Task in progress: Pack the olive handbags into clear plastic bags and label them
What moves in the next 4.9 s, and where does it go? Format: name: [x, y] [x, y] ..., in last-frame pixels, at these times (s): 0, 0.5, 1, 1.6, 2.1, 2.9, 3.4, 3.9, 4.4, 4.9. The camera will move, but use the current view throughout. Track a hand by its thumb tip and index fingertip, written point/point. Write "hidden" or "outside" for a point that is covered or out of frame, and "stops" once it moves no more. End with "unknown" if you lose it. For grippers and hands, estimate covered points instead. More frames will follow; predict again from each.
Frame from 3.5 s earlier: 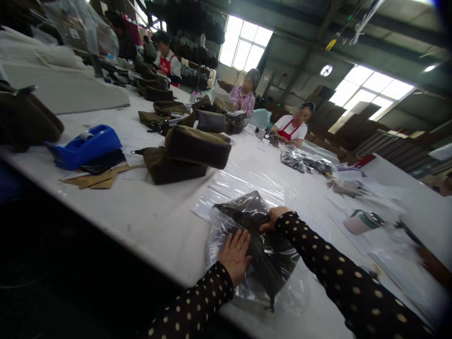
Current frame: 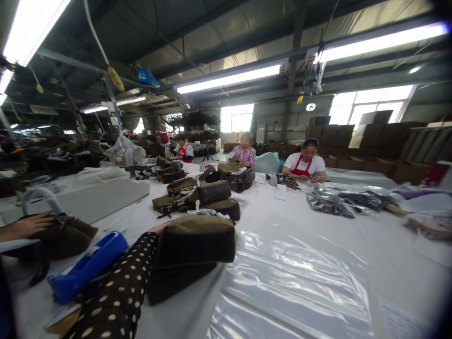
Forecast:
olive handbag with white-wrapped handles and tag: hidden [192, 289] outside outside outside outside outside outside outside outside

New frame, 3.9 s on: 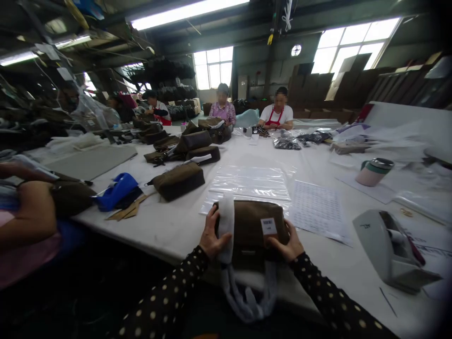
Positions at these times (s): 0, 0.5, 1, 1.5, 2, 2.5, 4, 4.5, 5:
stack of clear plastic bags: [247, 186] [247, 186] [247, 186] [247, 186] [247, 186] [248, 186] [251, 185] [263, 185] [250, 181]
left hand: [230, 235]/[220, 212] [231, 223]/[237, 207] [249, 225]/[250, 209] [245, 225]/[245, 207] [208, 186]/[209, 184] [232, 198]/[230, 196] [224, 158]/[217, 153] [229, 171]/[225, 170] [229, 178]/[229, 175]
right hand: [272, 237]/[286, 218] [272, 230]/[279, 212] [248, 229]/[249, 212] [248, 229]/[250, 210] [289, 196]/[289, 192] [266, 200]/[265, 200] [284, 161]/[287, 162] [286, 170]/[296, 167] [262, 165]/[263, 162]

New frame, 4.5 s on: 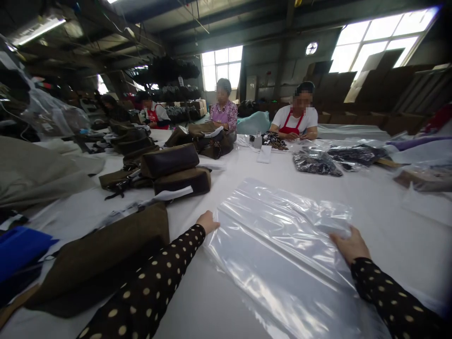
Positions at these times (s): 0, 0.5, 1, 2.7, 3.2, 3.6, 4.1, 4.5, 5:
stack of clear plastic bags: [282, 254] [260, 265] [256, 263] stops
single clear plastic bag: hidden hidden hidden [258, 233] outside outside hidden hidden hidden
left hand: [219, 226]/[213, 219] [212, 266]/[213, 255] [219, 295]/[218, 286] [180, 195]/[182, 189] unknown
right hand: [330, 231]/[348, 224] [287, 235]/[287, 223] [270, 336]/[268, 308] unknown

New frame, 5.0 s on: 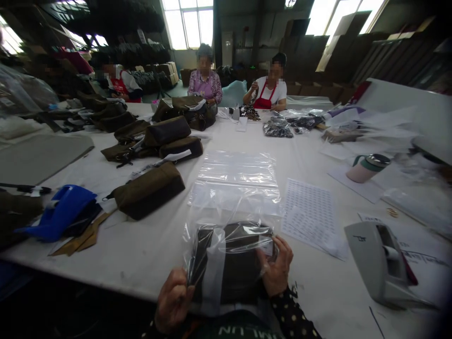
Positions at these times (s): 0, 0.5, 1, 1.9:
left hand: [189, 288]/[184, 302] [182, 269]/[184, 275] [200, 283]/[209, 283] [186, 280]/[192, 282]
right hand: [261, 251]/[272, 240] [286, 265]/[284, 264] [253, 280]/[255, 273] [277, 260]/[277, 260]

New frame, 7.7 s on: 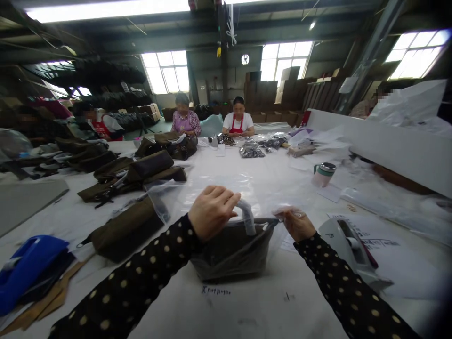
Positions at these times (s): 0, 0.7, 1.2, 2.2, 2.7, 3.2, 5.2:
olive handbag with white-wrapped handles and tag: [233, 249] [239, 240] [235, 248] [241, 245] [238, 242] [243, 245] [233, 261]
single clear plastic bag: [230, 235] [236, 237] [238, 256] [242, 254] [239, 252] [245, 254] [237, 256]
left hand: [236, 216]/[236, 206] [247, 273]/[248, 282] [262, 258]/[262, 259] [266, 241]/[264, 243] [266, 267]/[263, 269] [260, 254]/[262, 257] [181, 256]/[184, 243]
right hand: [284, 210]/[280, 212] [279, 261]/[282, 242] [286, 296]/[284, 296] [295, 316]/[295, 315] [292, 319]/[295, 322] [301, 320]/[301, 319] unknown

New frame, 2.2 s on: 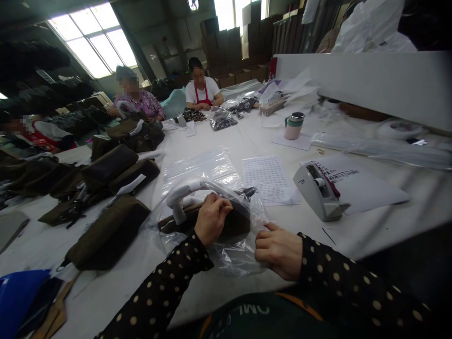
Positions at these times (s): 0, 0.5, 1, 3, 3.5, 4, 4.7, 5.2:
olive handbag with white-wrapped handles and tag: [208, 220] [208, 217] [210, 219] [190, 241] [190, 236] [205, 224] [196, 220] [199, 224]
single clear plastic bag: [210, 228] [211, 226] [213, 227] [186, 237] [181, 222] [199, 210] [205, 237] [209, 247]
left hand: [232, 208]/[232, 211] [241, 231]/[239, 232] [229, 222]/[232, 224] [128, 255]/[124, 242] [50, 237]/[57, 231] [115, 196]/[135, 195] [156, 269]/[164, 277] [165, 311]/[178, 293]

